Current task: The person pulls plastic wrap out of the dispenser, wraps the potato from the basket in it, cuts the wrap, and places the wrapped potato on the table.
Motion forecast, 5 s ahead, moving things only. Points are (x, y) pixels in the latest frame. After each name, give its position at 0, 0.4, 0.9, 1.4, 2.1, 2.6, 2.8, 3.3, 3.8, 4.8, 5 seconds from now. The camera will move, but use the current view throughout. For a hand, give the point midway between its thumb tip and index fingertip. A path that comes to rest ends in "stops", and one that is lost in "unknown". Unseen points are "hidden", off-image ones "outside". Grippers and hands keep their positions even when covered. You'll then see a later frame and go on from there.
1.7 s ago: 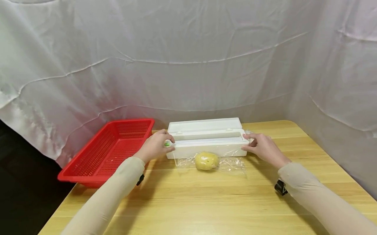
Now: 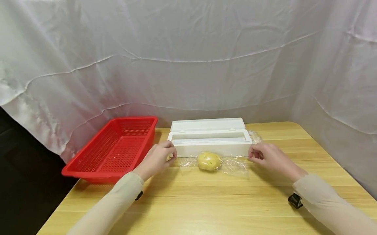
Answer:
yellow potato: (209, 161) (209, 161) (209, 161) (209, 161) (209, 161) (211, 163) (210, 163) (211, 166) (212, 173) (211, 178) (211, 178)
sheet of clear plastic wrap: (213, 163) (214, 166) (214, 164) (212, 160) (213, 163) (217, 167) (218, 168) (221, 173) (218, 182) (212, 190) (212, 188)
left hand: (176, 159) (175, 163) (176, 162) (178, 153) (206, 159) (205, 159) (206, 160) (208, 163) (211, 169) (205, 208) (204, 208)
right hand: (251, 159) (253, 167) (252, 168) (246, 156) (216, 158) (216, 160) (216, 158) (217, 161) (219, 169) (219, 184) (219, 184)

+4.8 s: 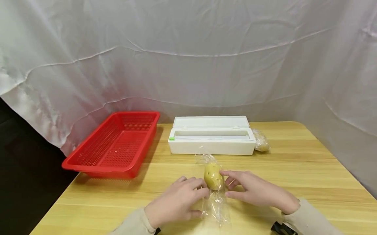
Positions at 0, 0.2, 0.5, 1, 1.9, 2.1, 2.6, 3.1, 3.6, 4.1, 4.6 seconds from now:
right hand: (222, 183) (222, 183) (224, 190) (233, 219) (232, 221) (228, 223) (224, 218) (225, 212) (220, 217) (226, 209) (233, 201)

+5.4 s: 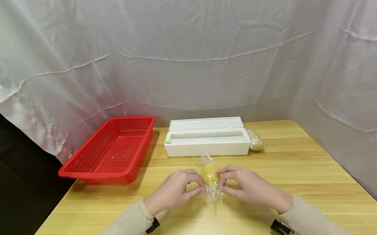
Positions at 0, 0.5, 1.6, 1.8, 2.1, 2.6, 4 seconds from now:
left hand: (205, 189) (206, 176) (209, 169) (209, 167) (206, 166) (209, 178) (212, 178)
right hand: (222, 189) (218, 174) (214, 170) (215, 171) (215, 170) (215, 178) (219, 176)

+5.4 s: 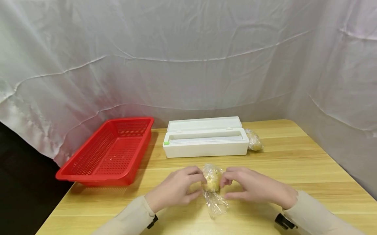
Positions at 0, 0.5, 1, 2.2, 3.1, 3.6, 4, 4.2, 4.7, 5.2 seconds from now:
sheet of clear plastic wrap: (214, 188) (213, 188) (212, 187) (211, 178) (210, 178) (210, 180) (211, 180) (210, 179) (209, 179) (209, 175)
left hand: (206, 189) (208, 209) (209, 205) (205, 180) (209, 179) (207, 175) (209, 174) (209, 173) (208, 172) (205, 165)
right hand: (223, 194) (226, 212) (223, 207) (215, 175) (213, 178) (210, 173) (211, 173) stops

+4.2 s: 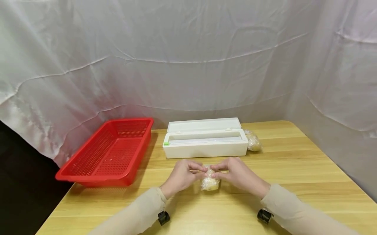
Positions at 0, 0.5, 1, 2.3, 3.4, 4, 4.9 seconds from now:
yellow potato: (210, 181) (209, 180) (208, 176) (213, 182) (213, 180) (219, 176) (277, 141)
sheet of clear plastic wrap: (210, 180) (209, 179) (208, 175) (213, 182) (213, 180) (219, 176) (277, 141)
left hand: (208, 174) (207, 173) (205, 166) (212, 176) (212, 177) (209, 173) (203, 175)
right hand: (211, 172) (211, 172) (212, 172) (215, 175) (214, 174) (217, 175) (275, 141)

